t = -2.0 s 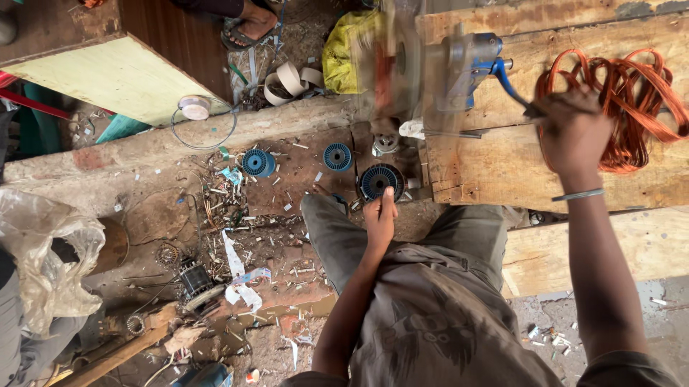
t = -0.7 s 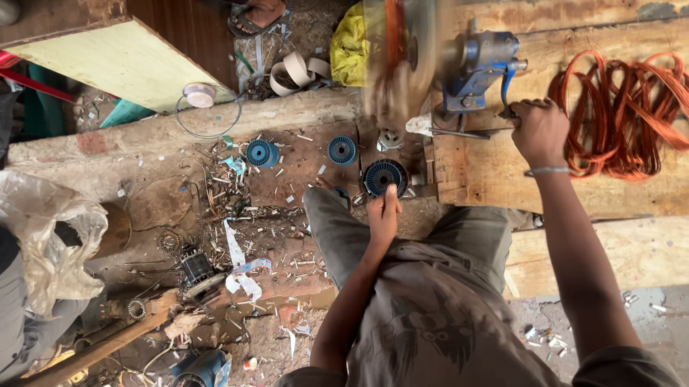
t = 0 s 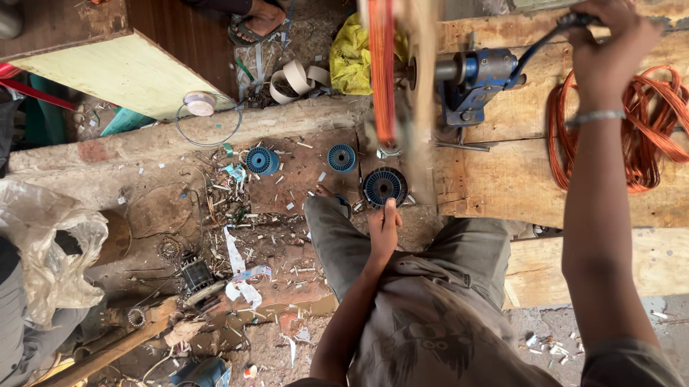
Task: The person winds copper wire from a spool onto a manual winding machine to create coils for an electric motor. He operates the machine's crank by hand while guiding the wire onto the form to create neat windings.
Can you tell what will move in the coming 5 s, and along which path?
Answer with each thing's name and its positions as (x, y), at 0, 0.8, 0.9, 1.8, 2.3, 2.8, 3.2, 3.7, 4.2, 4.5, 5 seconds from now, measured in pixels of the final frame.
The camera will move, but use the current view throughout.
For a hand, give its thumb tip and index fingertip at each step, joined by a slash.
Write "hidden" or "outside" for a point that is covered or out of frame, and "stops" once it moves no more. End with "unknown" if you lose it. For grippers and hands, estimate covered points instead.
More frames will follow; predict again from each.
blue crank with dark handle: (568, 22) (508, 123) (514, 137) (542, 6) (505, 102) (553, 119) (562, 18) (513, 53) (505, 113) (516, 165) (516, 165)
wooden winding form with pegs: (418, 73) (419, 74) (417, 77) (422, 76) (418, 70) (417, 67) (415, 71) (416, 76) (426, 91) (425, 106) (430, 100)
copper wire coil: (382, 67) (384, 68) (387, 86) (394, 80) (387, 72) (383, 72) (383, 61) (390, 67) (389, 90) (387, 100) (380, 94)
left hand: (390, 201)/(396, 224) (393, 201)/(397, 225) (393, 200)/(397, 225) (393, 200)/(395, 224) (392, 198)/(395, 222) (390, 199)/(394, 225) (393, 195)/(398, 222) (390, 184)/(393, 211) (395, 176)/(395, 201) (382, 151)/(367, 127) (416, 91)/(414, 83)
right hand: (580, 26)/(579, 17) (513, 123)/(511, 119) (520, 134)/(517, 132) (544, 14)/(550, 2) (510, 109)/(510, 101) (559, 109)/(557, 107) (573, 19)/(575, 9) (520, 45)/(516, 43) (505, 113)/(506, 105) (488, 129)/(489, 112) (432, 80)/(415, 71)

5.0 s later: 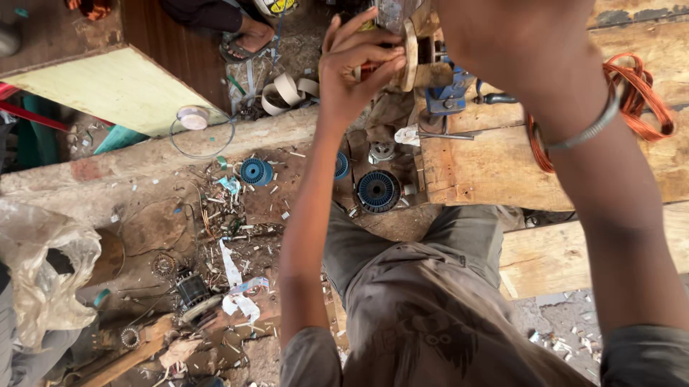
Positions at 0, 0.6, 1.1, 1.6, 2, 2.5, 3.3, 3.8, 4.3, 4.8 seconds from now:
wooden winding form with pegs: (418, 59) (414, 60) (407, 63) (407, 63) (407, 63) (407, 63) (407, 63) (411, 50) (405, 30) (406, 26)
copper wire coil: (371, 67) (379, 65) (386, 63) (386, 59) (380, 53) (373, 63) (364, 76) (373, 67) (368, 59) (365, 53)
left hand: (404, 63)/(402, 54) (374, 46)/(372, 19) (377, 46)/(371, 41) (376, 44)/(375, 38) (375, 62)/(375, 54) (358, 56)/(380, 65) (373, 103)/(378, 100) (391, 22)/(385, 36) outside/(373, 6) outside
right hand: (417, 22)/(402, 8) (398, 52)/(403, 49) (390, 46)/(409, 43) (388, 42)/(420, 41) (422, 115)/(432, 107) (444, 159)/(435, 171) (450, 88)/(451, 90) (378, 133)/(372, 135) (378, 110)/(365, 112) (378, 108)/(362, 105)

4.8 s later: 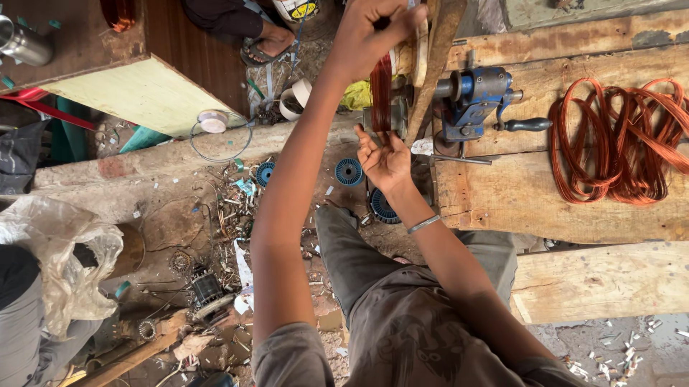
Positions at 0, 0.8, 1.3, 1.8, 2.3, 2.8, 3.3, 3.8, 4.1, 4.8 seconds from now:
wooden winding form with pegs: (424, 70) (412, 99) stops
copper wire coil: (381, 81) (366, 90) (369, 192) (393, 220) (408, 225) (397, 220) (406, 232) (394, 224) (396, 244) (381, 210)
left hand: (417, 19)/(380, 32) (362, 2)/(358, 30) (346, 152)/(349, 185) (388, 197)/(388, 196) (410, 210)/(411, 207) (413, 219)/(410, 217) (406, 217)/(411, 209) (396, 200)/(402, 195) (394, 203)/(393, 202) (330, 205)/(327, 189)
right hand: (393, 131)/(376, 127) (370, 136)/(366, 128) (400, 191)/(392, 181) (407, 199)/(410, 197) (428, 215)/(423, 209) (424, 208)/(426, 208) (416, 190)/(417, 198) (404, 194)/(409, 193) (405, 201)/(414, 199) (424, 226)/(422, 228)

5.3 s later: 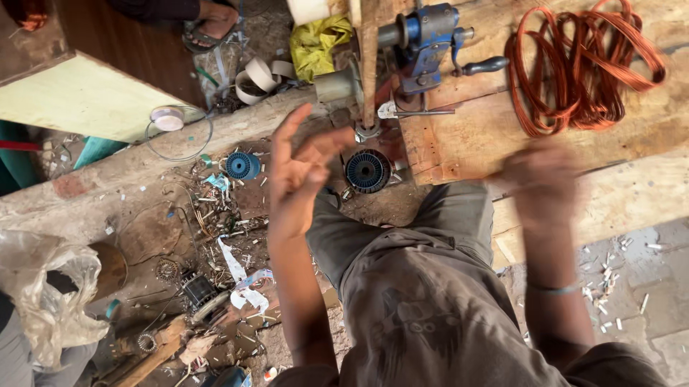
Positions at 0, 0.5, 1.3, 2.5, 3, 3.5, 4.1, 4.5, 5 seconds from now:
blue crank with dark handle: (481, 67) (481, 67) (497, 80) (506, 43) outside (481, 41) (500, 92) (529, 4) (476, 1)
wooden winding form with pegs: (363, 48) (363, 48) (378, 56) (368, 51) (374, 58) (374, 53) (367, 55) (368, 55) (378, 58)
copper wire coil: (517, 172) (576, 86) (572, 93) hidden hidden hidden hidden hidden hidden
copper wire coil: hidden hidden hidden hidden hidden hidden hidden (355, 81) (369, 79)
left hand: (313, 170)/(306, 119) (372, 165)/(359, 132) (361, 183)/(374, 190) (374, 185)/(384, 204) (374, 183)/(385, 204) (374, 182)/(385, 203) (374, 185)/(382, 206) stops
right hand: (544, 158)/(539, 160) (563, 106)/(561, 109) (465, 66)/(468, 71) outside/(523, 23) outside (477, 52)/(478, 25) (505, 91)/(508, 91) outside outside

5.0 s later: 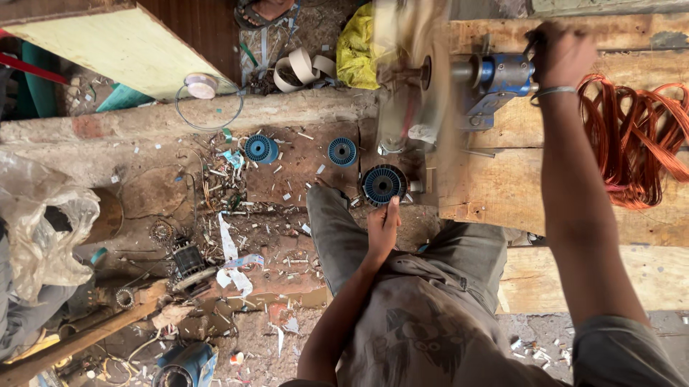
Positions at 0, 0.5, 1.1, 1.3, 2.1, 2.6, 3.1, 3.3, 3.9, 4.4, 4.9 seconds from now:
blue crank with dark handle: (537, 41) (521, 129) (595, 57) (586, 17) (519, 131) (595, 82) (547, 22) (542, 65) (552, 133) (586, 17) (531, 81)
copper wire coil: (409, 91) (405, 60) (414, 88) (418, 47) (403, 65) (415, 89) (422, 64) (412, 82) (410, 88) (416, 67) (413, 78)
right hand: (541, 33)/(544, 31) (527, 131)/(525, 135) (618, 53)/(602, 44) (606, 16)/(591, 1) (526, 133)/(524, 133) (617, 79)/(602, 71) (559, 24)/(553, 14) (537, 63)/(535, 58) (555, 132)/(557, 126) (592, 15)/(591, 4) (521, 87)/(531, 80)

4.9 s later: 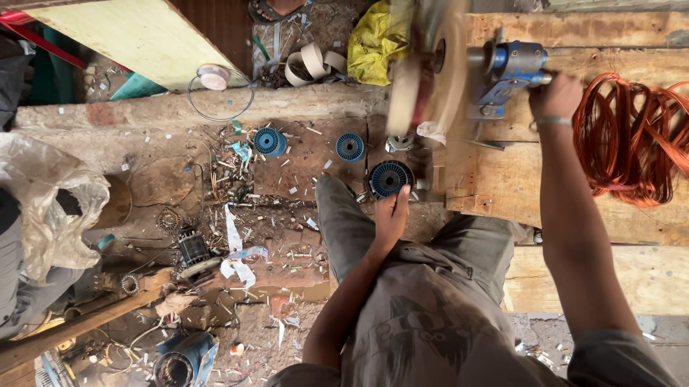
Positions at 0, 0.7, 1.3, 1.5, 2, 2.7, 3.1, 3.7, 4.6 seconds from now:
blue crank with dark handle: (544, 80) (593, 93) (558, 30) (540, 80) (556, 133) (576, 5) (535, 78) (583, 104) (539, 84)
copper wire coil: (424, 73) (425, 69) (418, 67) (427, 76) (432, 44) (421, 79) (419, 50) (417, 53) (428, 49)
right hand: (533, 85)/(543, 79) (613, 90)/(603, 85) (564, 32)/(561, 21) (533, 82)/(546, 81) (561, 136)/(562, 129) (587, 7)/outside (528, 81)/(542, 75) (605, 104)/(595, 97) (536, 88)/(538, 80)

